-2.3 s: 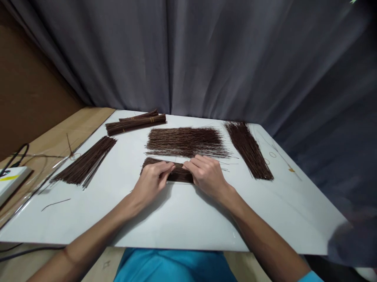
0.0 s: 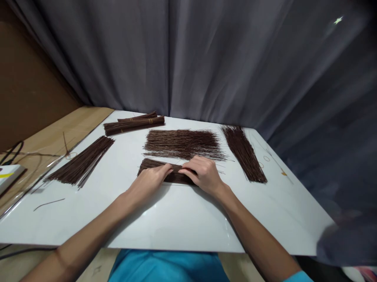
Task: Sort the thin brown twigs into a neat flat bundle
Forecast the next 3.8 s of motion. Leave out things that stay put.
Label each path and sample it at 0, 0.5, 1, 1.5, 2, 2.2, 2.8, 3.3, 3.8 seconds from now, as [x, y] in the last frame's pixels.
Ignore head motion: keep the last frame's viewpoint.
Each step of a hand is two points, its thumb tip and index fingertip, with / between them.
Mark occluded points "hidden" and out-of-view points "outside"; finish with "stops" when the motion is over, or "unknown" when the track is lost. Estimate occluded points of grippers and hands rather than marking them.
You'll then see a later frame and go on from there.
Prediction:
thin brown twig: hidden [175, 165] [173, 155] [166, 156] hidden hidden hidden hidden hidden
left hand: [169, 172]/[170, 175] [166, 167]/[164, 173] [145, 154]/[146, 155] [133, 151]/[134, 152] [107, 150]/[103, 147] [104, 149]/[100, 149] [102, 149]/[99, 152] [110, 148]/[106, 149] [113, 147]/[110, 150]
right hand: [182, 169]/[183, 170] [184, 167]/[185, 169] [200, 153]/[199, 156] [194, 154]/[194, 157] [190, 158]/[191, 162] [191, 157]/[191, 159] [182, 170]/[182, 170] stops

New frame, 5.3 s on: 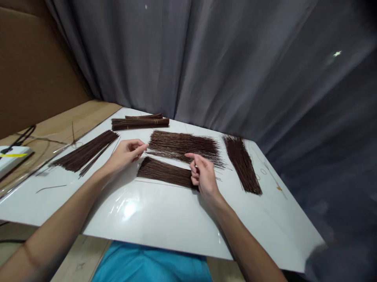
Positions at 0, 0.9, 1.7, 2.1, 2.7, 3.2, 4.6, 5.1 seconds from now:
thin brown twig: hidden [173, 199] [177, 203] [176, 205] [172, 210] [172, 210] [174, 208] [170, 195]
left hand: [149, 148]/[146, 153] [159, 163]/[162, 162] [162, 162]/[161, 165] [163, 168]/[162, 171] [163, 172]/[162, 176] [163, 172]/[162, 176] [163, 167]/[159, 174] [163, 178]/[160, 186]
right hand: [193, 156]/[187, 155] [166, 178]/[162, 173] [166, 177]/[163, 174] [165, 177]/[163, 174] [163, 178]/[162, 177] [162, 178]/[162, 177] [162, 173]/[165, 179] [175, 179]/[170, 182]

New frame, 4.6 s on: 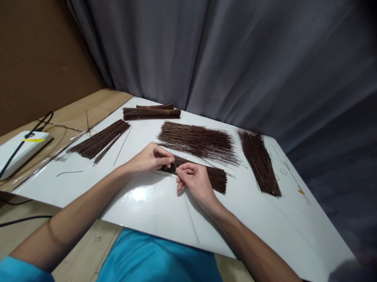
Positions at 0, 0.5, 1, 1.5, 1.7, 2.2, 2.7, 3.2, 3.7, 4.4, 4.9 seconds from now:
thin brown twig: [187, 204] [183, 190] [180, 175] [181, 179] [180, 179] [178, 169] [185, 188] [185, 167] hidden hidden [184, 166]
left hand: [176, 160]/[172, 167] [175, 172]/[172, 179] [179, 170]/[172, 179] [179, 184]/[174, 190] [178, 188]/[170, 195] [175, 164]/[169, 173] [183, 192]/[178, 199] [185, 163]/[180, 174] [182, 161]/[187, 162] [169, 171]/[188, 162] [167, 169]/[184, 162]
right hand: [175, 166]/[177, 172] [188, 173]/[182, 176] [185, 171]/[181, 174] [187, 173]/[187, 179] [184, 174]/[182, 182] [181, 170]/[176, 178] [193, 188]/[190, 195] [189, 166]/[192, 182] [191, 165]/[186, 168] [194, 166]/[198, 168] [196, 165]/[198, 167]

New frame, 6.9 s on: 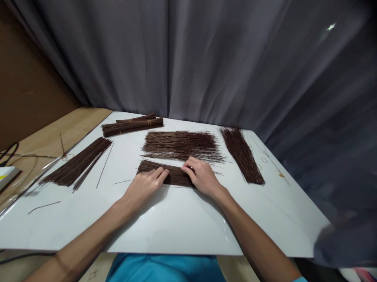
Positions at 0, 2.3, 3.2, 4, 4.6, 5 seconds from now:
thin brown twig: [105, 164] [106, 166] [116, 153] [177, 186] [179, 206] [179, 211]
left hand: [156, 179]/[166, 174] [120, 152]/[112, 154] [125, 146]/[124, 146] [153, 153]/[158, 160] [160, 165]/[165, 170] [163, 171]/[165, 176]
right hand: [184, 166]/[184, 171] [179, 175]/[178, 180] [176, 171]/[176, 174] [174, 171]/[169, 163] [166, 178]/[164, 175] [165, 182]/[165, 181]

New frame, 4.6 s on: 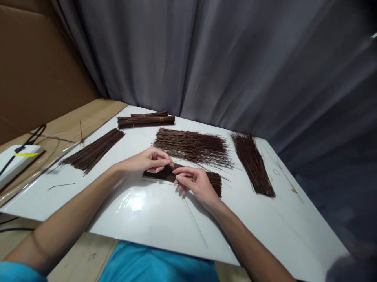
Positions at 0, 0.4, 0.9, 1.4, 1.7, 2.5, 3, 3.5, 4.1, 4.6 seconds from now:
thin brown twig: [188, 206] [187, 211] [187, 210] [185, 201] [186, 202] [186, 204] [186, 204] [186, 204] [187, 201] [179, 167]
left hand: [171, 162]/[174, 168] [173, 169]/[173, 174] [175, 170]/[175, 174] [172, 166]/[173, 168] [173, 170]/[174, 172] [175, 169]/[174, 174] [177, 168]/[175, 174] stops

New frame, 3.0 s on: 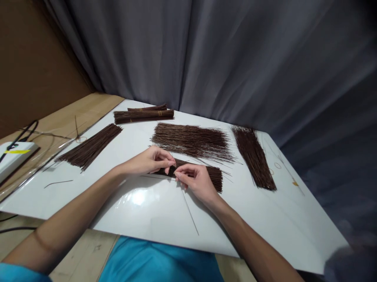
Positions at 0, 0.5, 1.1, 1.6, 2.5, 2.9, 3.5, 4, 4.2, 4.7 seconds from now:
thin brown twig: [186, 200] [187, 200] [188, 197] [179, 162] [178, 167] [184, 179] [183, 171] [184, 164] stops
left hand: [176, 164]/[175, 169] [176, 161]/[175, 168] [177, 162]/[177, 167] [177, 161]/[176, 165] [175, 164]/[172, 173] [179, 182]/[179, 187] [174, 176]/[180, 181] [182, 164]/[180, 173] [183, 163]/[180, 171] [183, 159]/[178, 170]
right hand: [174, 173]/[174, 174] [175, 173]/[175, 175] [176, 170]/[175, 173] [180, 168]/[179, 167] [185, 170]/[183, 174] [185, 172]/[184, 178] [187, 168]/[188, 174] [189, 162]/[185, 169] [190, 164]/[188, 168] [188, 167]/[185, 172]

